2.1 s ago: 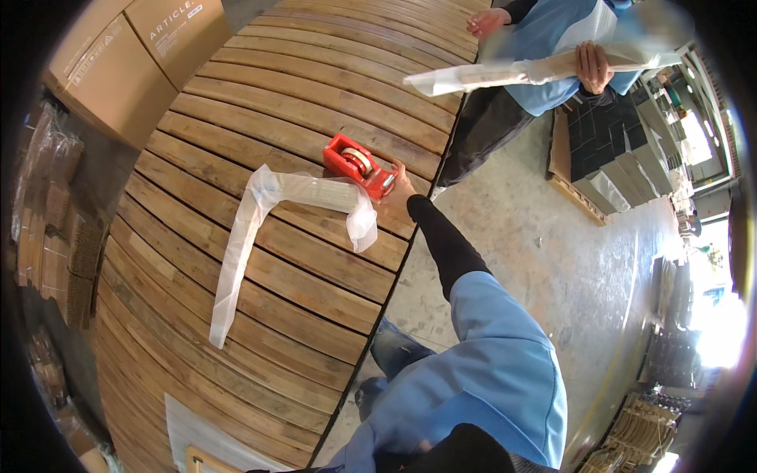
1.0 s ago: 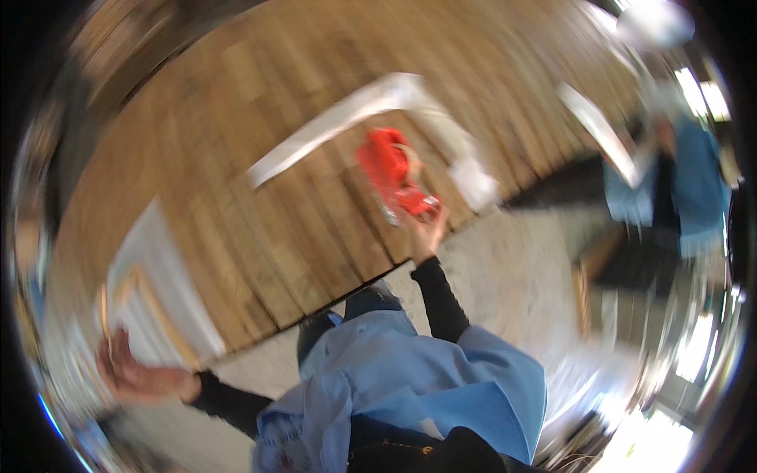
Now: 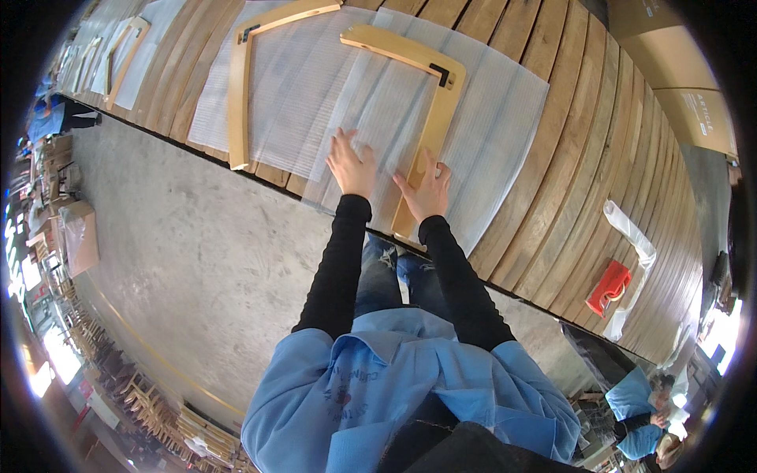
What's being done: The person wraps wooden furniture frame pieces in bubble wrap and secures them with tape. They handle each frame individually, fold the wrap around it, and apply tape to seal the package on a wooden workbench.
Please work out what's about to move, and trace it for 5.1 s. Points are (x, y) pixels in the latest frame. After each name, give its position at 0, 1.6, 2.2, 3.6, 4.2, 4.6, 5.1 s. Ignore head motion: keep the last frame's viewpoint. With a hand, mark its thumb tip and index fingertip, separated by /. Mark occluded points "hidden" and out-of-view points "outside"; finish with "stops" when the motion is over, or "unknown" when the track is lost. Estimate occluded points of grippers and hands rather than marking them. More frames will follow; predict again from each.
L-shaped wooden frame piece: (440, 116) (450, 99) (450, 97) (465, 154) (469, 176) (363, 157) (407, 222)
L-shaped wooden frame piece: (241, 50) outside outside outside stops
white translucent wrap sheet: (455, 136) (397, 119) stops
white translucent wrap sheet: (278, 95) (278, 95) (278, 95) (253, 51) (313, 96) (290, 70) (330, 81)
left hand: (366, 151)/(349, 130) outside outside (227, 64)/(252, 65) (352, 125)/(364, 100) (368, 74)/(386, 71) (375, 43)/(375, 13)
right hand: (405, 183)/(428, 152) (423, 182)/(450, 183) (408, 193)/(439, 185) (392, 237)/(420, 237) (406, 288)/(438, 271) (444, 333)/(432, 283) (517, 320)/(515, 287)

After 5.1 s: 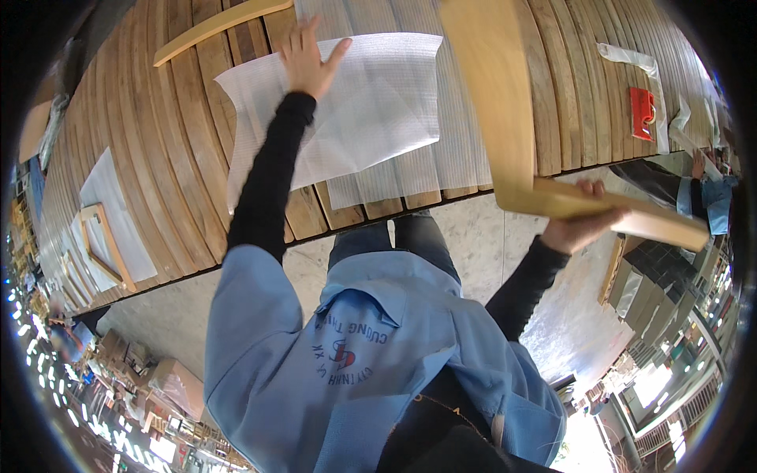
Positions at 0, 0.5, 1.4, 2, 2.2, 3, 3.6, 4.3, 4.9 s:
L-shaped wooden frame piece: (516, 189) (518, 237) (483, 243) (447, 102) (456, 79) (417, 96) (426, 122) (431, 100) (440, 108)
white translucent wrap sheet: (343, 109) (310, 81) (353, 144) (351, 113) (353, 101) (320, 126) (342, 125) (349, 111) (345, 136)
left hand: (355, 49)/(330, 22) (253, 41)/(245, 35) (357, 202)/(358, 198) (350, 215)/(348, 191) (393, 136)/(376, 102) (377, 152)/(323, 115) (395, 65)/(396, 52) (398, 90)/(415, 90) (380, 112)/(395, 84)
right hand: (626, 215)/(607, 187) (621, 262)/(607, 229) (601, 218)/(579, 197) (512, 52)/(509, 60) (542, 37)/(532, 44) (434, 25)/(430, 38) (448, 57)/(465, 63) (429, 77)/(430, 47) (431, 156)/(423, 134)

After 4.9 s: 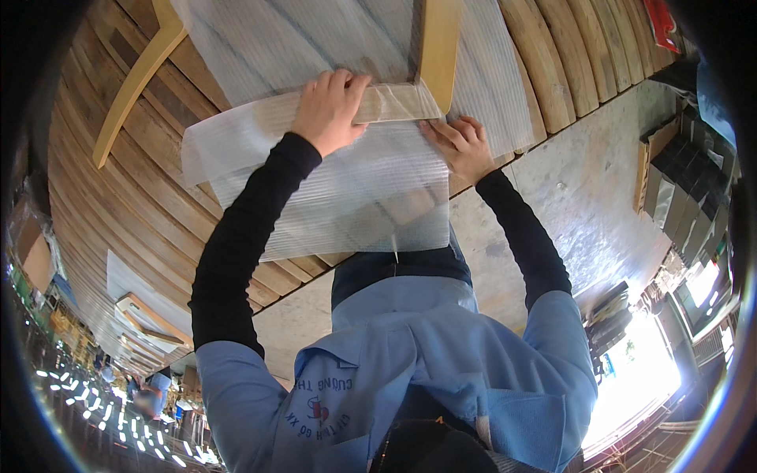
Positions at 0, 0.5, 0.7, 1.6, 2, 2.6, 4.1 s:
L-shaped wooden frame piece: (435, 90) (400, 149) (398, 151) (355, 145) (350, 154) stops
L-shaped wooden frame piece: (156, 50) (156, 50) (156, 50) (156, 50) (156, 50) (156, 50) (153, 78)
white translucent wrap sheet: (343, 41) (362, 82) (382, 83) (386, 73) (393, 87) (403, 84) (417, 81)
white translucent wrap sheet: (331, 177) (330, 219) (323, 224) (279, 220) (278, 223) (269, 222) (255, 216)
left hand: (362, 120)/(367, 79) (336, 197)/(343, 156) (332, 200)/(337, 163) (285, 195)/(276, 153) (285, 197)/(273, 149) (328, 186)/(320, 179) (353, 195)/(340, 165)
right hand: (442, 146)/(424, 127) (450, 107)/(463, 77) (456, 109)/(469, 79) (292, 129)/(286, 128) (375, 151)/(344, 144) (360, 151)/(344, 145) unknown

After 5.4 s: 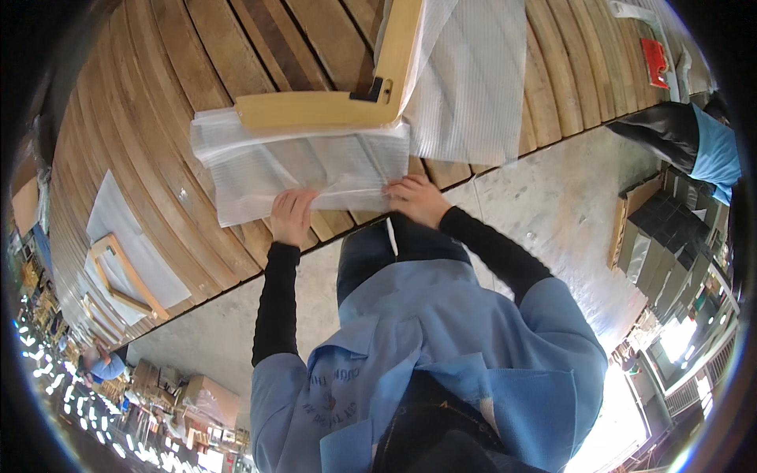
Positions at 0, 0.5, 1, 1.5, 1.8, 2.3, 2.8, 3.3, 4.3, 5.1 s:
red tape dispenser: (654, 63) (654, 63) (654, 63) (654, 63) (654, 63) (654, 63) (654, 63) (656, 50) (619, 36) (619, 36)
L-shaped wooden frame piece: (381, 106) (381, 106) (406, 53) (438, 31) (442, 31) (410, 56) (397, 61) (418, 64) (456, 62) (474, 50)
white translucent wrap sheet: (467, 83) (467, 83) (467, 83) (467, 83) (467, 83) (458, 49) (439, 44) (450, 43) (476, 40) (491, 24)
white translucent wrap sheet: (307, 166) (295, 99) (285, 114) (313, 198) (284, 244) (264, 174) (348, 165) (377, 165) (374, 224) (567, 191)
left hand: (306, 206)/(315, 191) (313, 52)/(311, 42) (284, 119)/(289, 123) (374, 111)/(335, 93) (372, 150)/(340, 121) (361, 131)/(331, 129) (369, 121)/(349, 116) (397, 98)/(374, 100) (452, 145)/(418, 149) (511, 151)/(500, 151)
right hand: (401, 208)/(394, 199) (333, 144)/(327, 103) (339, 131)/(332, 94) (401, 143)/(336, 118) (331, 121)/(312, 111) (616, 122)/(608, 121) (644, 79)/(653, 92) (654, 67)/(665, 77) (628, 67)/(621, 65) (553, 52)/(549, 60)

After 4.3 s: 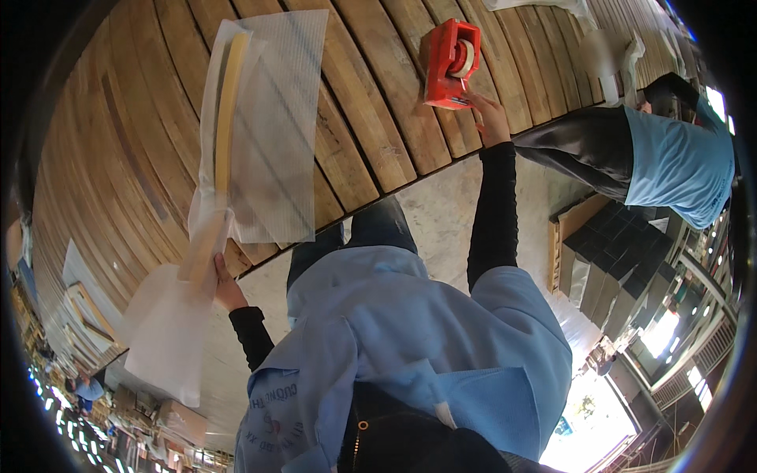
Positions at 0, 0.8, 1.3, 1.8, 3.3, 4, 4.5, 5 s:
L-shaped wooden frame piece: (222, 177) (217, 174) (187, 139) (183, 146) (193, 172) (168, 168) hidden hidden
white translucent wrap sheet: (266, 130) (238, 137) (243, 152) (210, 119) (240, 137) (236, 132) (173, 109) (186, 113)
white translucent wrap sheet: (177, 307) (282, 291) (254, 273) (239, 277) (197, 278) (119, 213) (110, 199) (108, 194)
left hand: (217, 252)/(205, 253) (257, 252)/(240, 258) (253, 241)/(232, 244) (239, 239)/(219, 245) (209, 238)/(189, 241) (201, 250)/(183, 236) (208, 146)/(194, 134) (189, 131)/(200, 128)
right hand: (474, 93)/(466, 93) (223, 183)/(236, 183) (193, 229)/(176, 210) (200, 242)/(181, 220) (194, 139)/(212, 120) (221, 119)/(227, 107) (173, 133)/(175, 116) (182, 108)/(193, 116)

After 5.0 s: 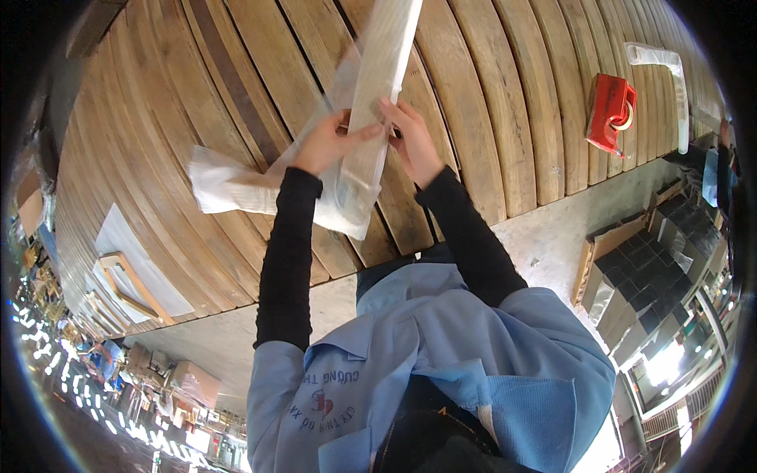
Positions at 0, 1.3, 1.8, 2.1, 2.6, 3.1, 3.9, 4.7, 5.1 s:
white translucent wrap sheet: (367, 101) (186, 134) (195, 153) (185, 159) (172, 92) (190, 70) (177, 128) (349, 287) (334, 237)
white translucent wrap sheet: (242, 189) (270, 258) (295, 219) (291, 219) (301, 214) (301, 215) (244, 241) (409, 143) (425, 161)
left hand: (369, 124)/(362, 117) (368, 160)/(253, 167) (341, 173)/(270, 145) (330, 171)/(261, 149) (340, 159)/(298, 142) (354, 145)/(306, 116) (371, 188)/(332, 138) (192, 315)/(158, 250) (233, 249)/(230, 211)
right hand: (385, 100)/(376, 107) (387, 172)/(395, 142) (610, 119)/(597, 116) (605, 132)/(595, 123) (534, 125)/(522, 122) (341, 181)/(356, 190) (368, 181)/(322, 123) (376, 252)/(359, 241) (358, 209)/(349, 200)

